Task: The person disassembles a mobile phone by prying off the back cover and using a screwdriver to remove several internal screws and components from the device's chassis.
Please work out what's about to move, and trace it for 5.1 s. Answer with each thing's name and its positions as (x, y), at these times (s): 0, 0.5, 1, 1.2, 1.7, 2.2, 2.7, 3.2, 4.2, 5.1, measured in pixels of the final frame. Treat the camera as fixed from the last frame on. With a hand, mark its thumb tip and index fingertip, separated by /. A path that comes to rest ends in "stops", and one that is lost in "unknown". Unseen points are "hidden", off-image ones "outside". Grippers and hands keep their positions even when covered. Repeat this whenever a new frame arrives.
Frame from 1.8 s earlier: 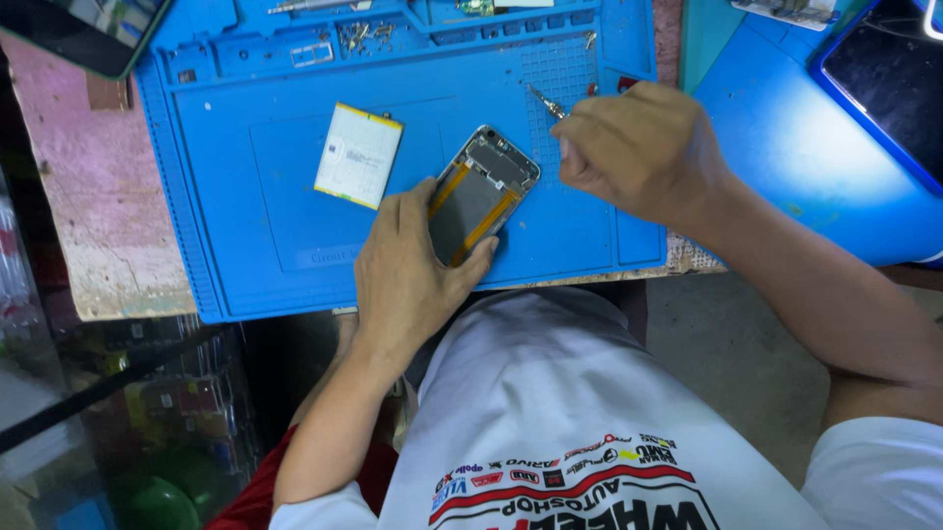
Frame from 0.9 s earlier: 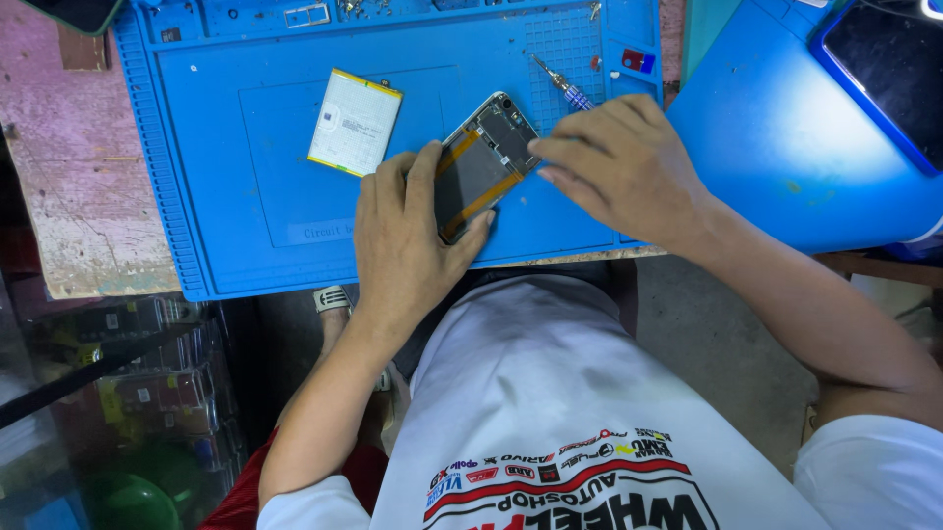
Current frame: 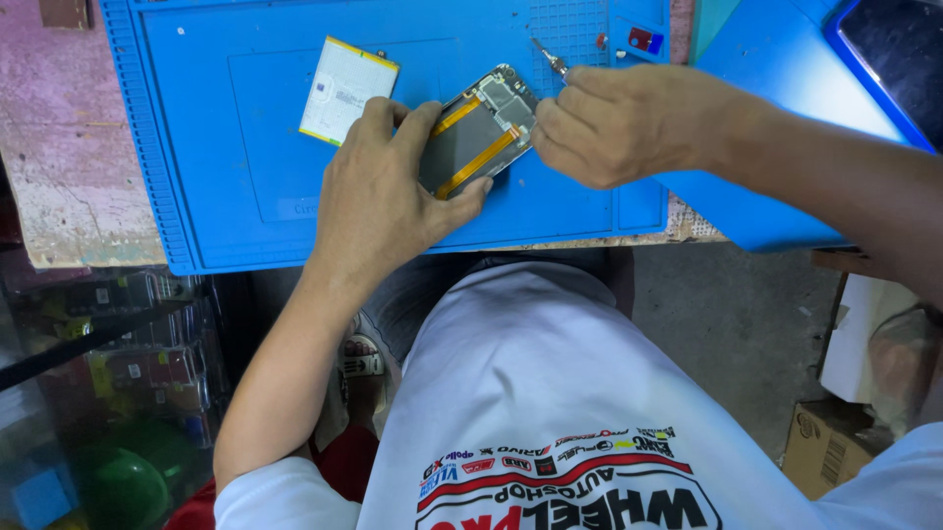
opened phone chassis: (471, 137) (461, 117) (479, 149) (480, 146) (488, 157) (479, 157) (485, 163) (483, 155) (470, 156) (460, 147)
small black phone cover piece: (522, 88) (522, 88) (522, 88) (522, 88) (522, 88) (524, 103) (545, 109) hidden hidden hidden
left hand: (479, 187)/(433, 104) (470, 167)/(434, 95) (489, 200)/(434, 114) (490, 205)/(431, 123) (493, 210)/(438, 130) (492, 211)/(433, 131) (487, 209)/(435, 131) (485, 208)/(432, 128) (475, 206)/(412, 130) (471, 195)/(396, 133)
right hand: (560, 118)/(555, 111) (562, 83)/(594, 86) (539, 167)/(547, 152) (544, 169)/(557, 158) (530, 149)/(544, 114) (539, 129)/(552, 130) (566, 100)/(573, 127) (658, 19)/(696, 58) (500, 306)/(503, 298) (441, 234)/(446, 202)

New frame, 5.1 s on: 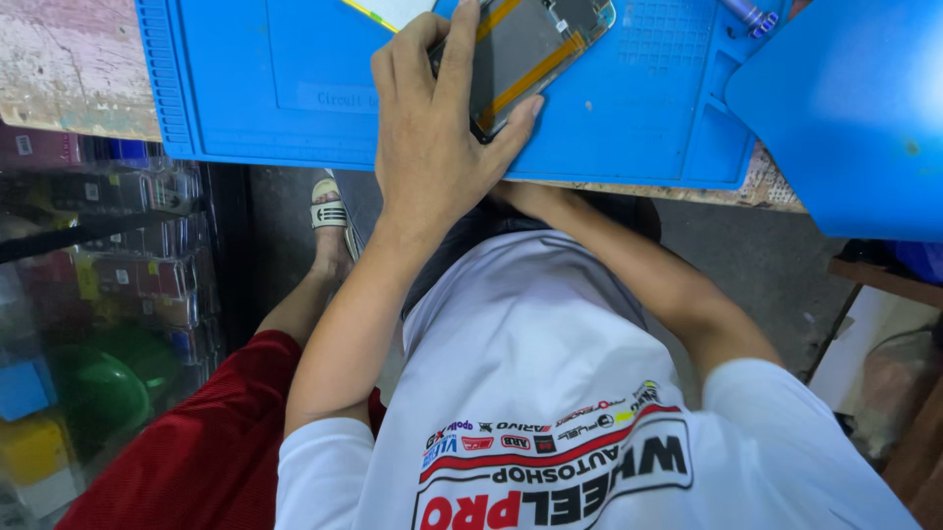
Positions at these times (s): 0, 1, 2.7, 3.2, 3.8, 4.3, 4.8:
opened phone chassis: (533, 41) (562, 49) (547, 53) (552, 43) (546, 42) (539, 43) (535, 37)
left hand: (530, 109)/(465, 6) (553, 123)/(505, 5) (544, 126)/(493, 15) (554, 112)/outside (540, 111)/outside (536, 117)/(488, 1) (537, 120)/outside
right hand: (473, 160)/(483, 125) (662, 19)/outside outside unknown

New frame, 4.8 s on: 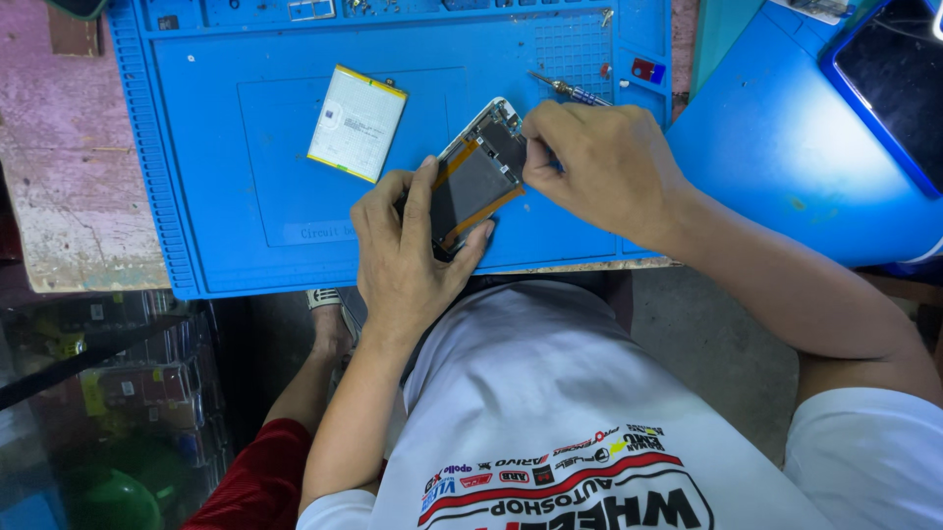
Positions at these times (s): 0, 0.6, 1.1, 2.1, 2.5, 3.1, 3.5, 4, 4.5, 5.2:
opened phone chassis: (473, 174) (482, 176) (482, 177) (482, 176) (477, 174) (484, 180) (481, 177) (476, 177) (479, 168) (453, 163)
left hand: (488, 229)/(430, 157) (489, 228)/(428, 158) (490, 230)/(433, 157) (488, 227)/(427, 158) (489, 227)/(435, 163) (491, 229)/(447, 177) (490, 230)/(437, 168) (489, 229)/(429, 165) (478, 224)/(417, 152) (453, 213)/(386, 142)
right hand: (514, 140)/(520, 121) (565, 168)/(567, 154) (548, 186)/(551, 170) (562, 150)/(557, 150) (524, 170)/(509, 175) (498, 253)/(507, 264) (509, 122)/(511, 133) (477, 156)/(496, 86) (590, 113)/(588, 81) unknown

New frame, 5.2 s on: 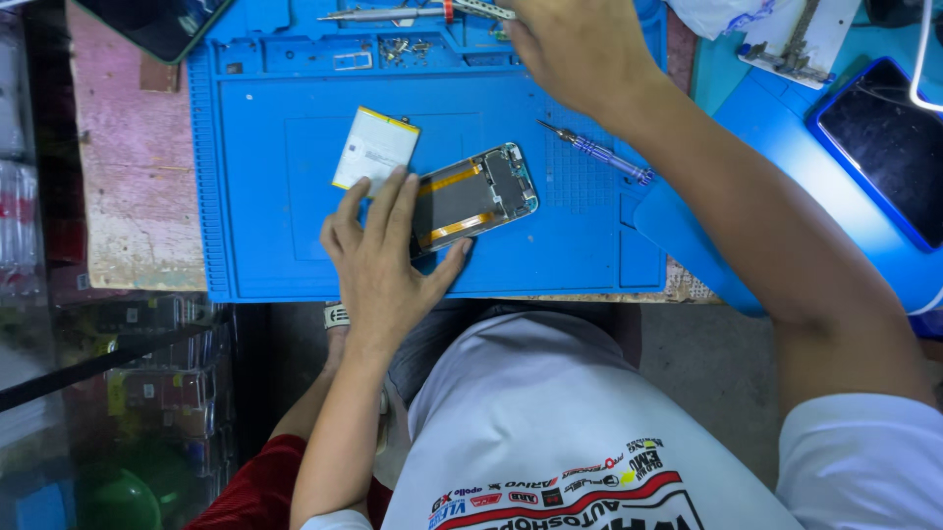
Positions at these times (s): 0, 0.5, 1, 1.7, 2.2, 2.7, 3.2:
curved metal tweezers: hidden hidden (586, 218) (582, 237) (579, 234) (573, 240) (562, 233)

